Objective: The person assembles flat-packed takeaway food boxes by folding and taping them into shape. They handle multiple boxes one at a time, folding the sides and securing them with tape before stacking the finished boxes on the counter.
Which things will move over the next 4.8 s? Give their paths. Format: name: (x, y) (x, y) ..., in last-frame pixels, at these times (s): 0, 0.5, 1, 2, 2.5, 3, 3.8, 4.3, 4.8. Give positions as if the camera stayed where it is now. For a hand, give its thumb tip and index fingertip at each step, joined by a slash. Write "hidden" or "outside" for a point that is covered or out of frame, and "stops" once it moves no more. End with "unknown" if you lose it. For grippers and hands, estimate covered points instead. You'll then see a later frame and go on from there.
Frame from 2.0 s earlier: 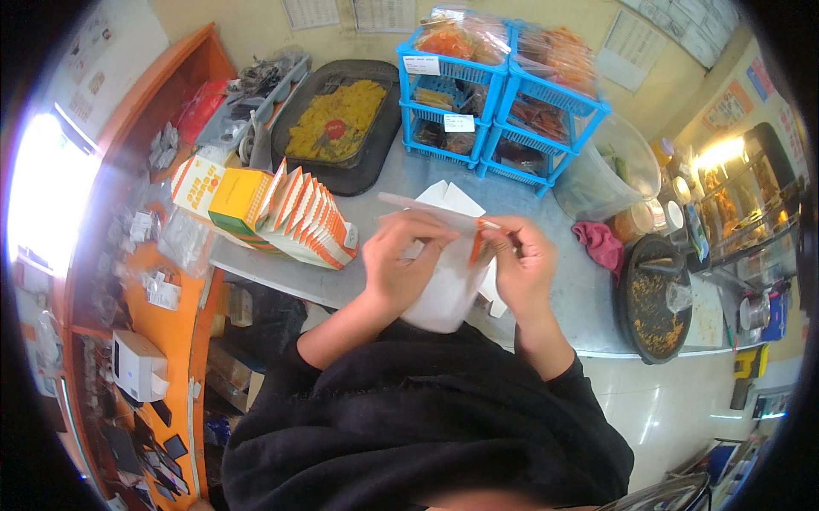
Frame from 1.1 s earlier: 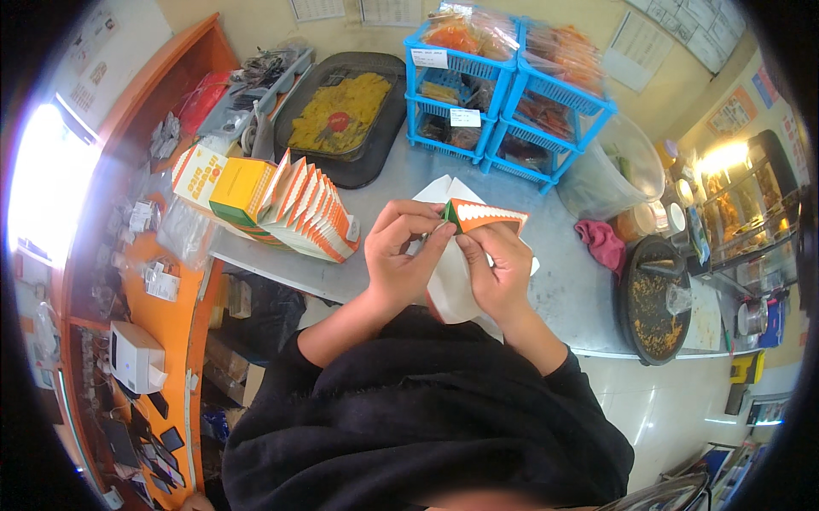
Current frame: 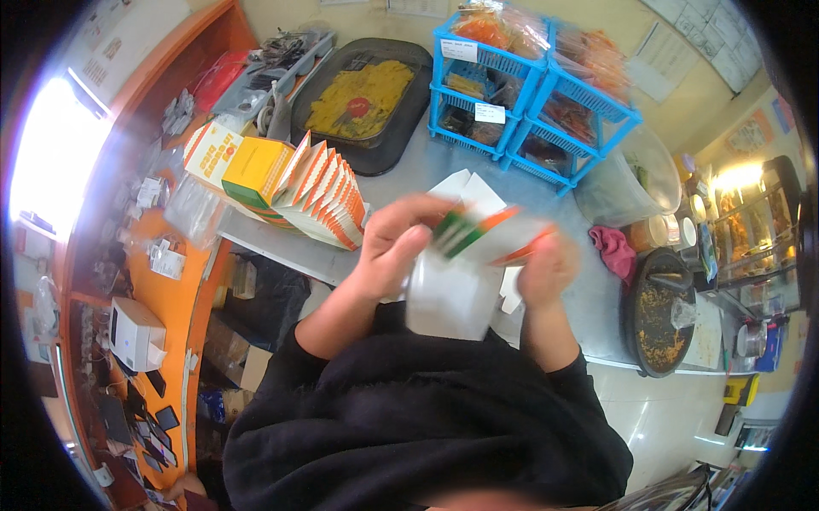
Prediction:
orange, yellow and green takeaway box: (467, 262) (449, 208) (397, 171) (253, 167) (269, 166) (258, 164) stops
orange, yellow and green takeaway box: (473, 195) (473, 195) (473, 195) (473, 195) (489, 222) (485, 232) (522, 201) (567, 235) (541, 228)
left hand: (427, 248)/(436, 180) (449, 251)/(429, 181) (402, 225)/(411, 177) (224, 182)/(233, 162) (306, 176)/(263, 161) (453, 269)/(453, 252) (467, 250)/(462, 186) (445, 221)/(440, 215) (388, 228)/(395, 218)
right hand: (543, 231)/(533, 232) (466, 225)/(498, 176) (451, 212)/(420, 189) (436, 231)/(435, 219) (440, 227)/(439, 220) (452, 221)/(451, 216) (463, 222)/(486, 198) (488, 217)/(500, 205) (424, 250)/(429, 226)

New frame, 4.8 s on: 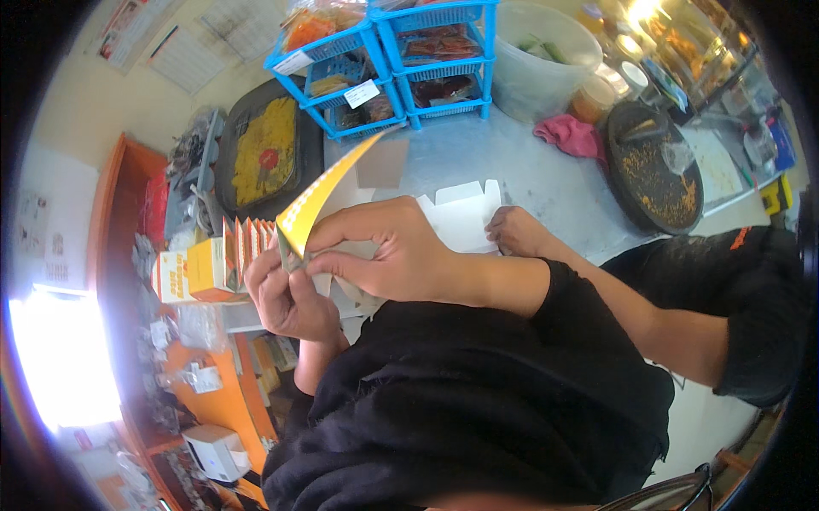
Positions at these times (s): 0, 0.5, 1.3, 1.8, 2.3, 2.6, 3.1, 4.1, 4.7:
orange, yellow and green takeaway box: (205, 268) (205, 268) (205, 268) (205, 268) (205, 268) (205, 268) (205, 268) (364, 165) (364, 128)
orange, yellow and green takeaway box: (326, 217) (339, 252) (427, 248) (478, 239) (447, 257) (291, 445) (463, 232) (573, 238) (407, 291)
stack of nested folded takeaway boxes: (230, 262) (230, 262) (230, 262) (230, 262) (230, 262) (230, 262) (230, 262) (372, 199) (350, 181)
left hand: (292, 268)/(295, 256) (268, 282)/(252, 254) (262, 260)/(257, 242) (291, 245)/(300, 235) (305, 262)/(308, 233) (333, 267)/(334, 243) (164, 287)/(165, 276) (377, 204)/(341, 156) (388, 231)/(380, 178)
right hand: (320, 271)/(310, 250) (308, 278)/(295, 242) (333, 285)/(334, 266) (338, 268)/(340, 255) (342, 280)/(339, 265) (362, 276)/(334, 253) (515, 161)/(521, 131) (610, 181)/(631, 154) (498, 180)/(498, 153)

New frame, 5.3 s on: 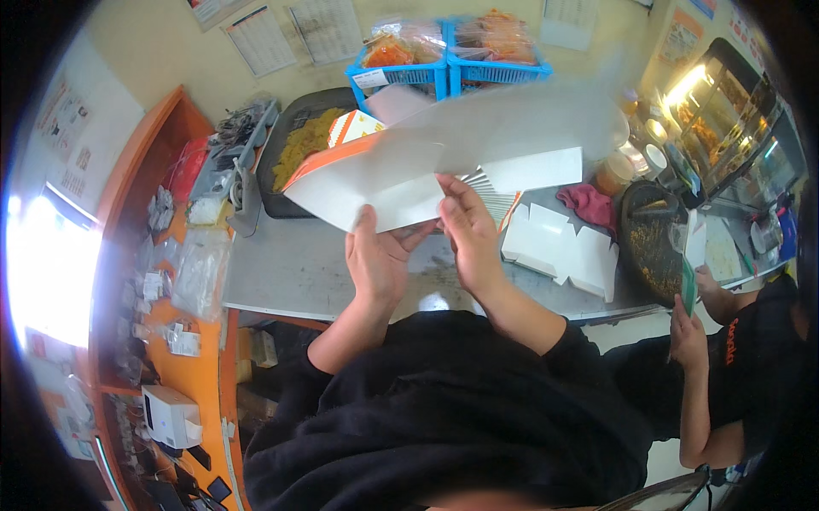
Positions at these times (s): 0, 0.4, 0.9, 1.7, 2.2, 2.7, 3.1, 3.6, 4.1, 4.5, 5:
orange, yellow and green takeaway box: (442, 160) (527, 172) (352, 173) (361, 278) (343, 235) (403, 209) (425, 218) (487, 207) (492, 246) (500, 261) (405, 188)
left hand: (362, 205)/(381, 187) (455, 304)/(454, 317) (414, 229)/(400, 189) (402, 246)/(388, 217) (386, 245)/(381, 217) (320, 233)/(356, 223) (346, 194)/(358, 192) (424, 241)/(397, 225) (419, 238)/(407, 233) (420, 249)/(414, 238) (383, 228)/(393, 214)
right hand: (437, 207)/(432, 183) (477, 187)/(482, 166) (444, 220)/(443, 208) (435, 239)/(435, 224) (441, 252)/(430, 229) (476, 224)/(452, 203) (455, 239)/(447, 198) (446, 215)/(446, 197) (437, 199)/(427, 185) (454, 211)/(438, 200) (425, 236)/(429, 212)

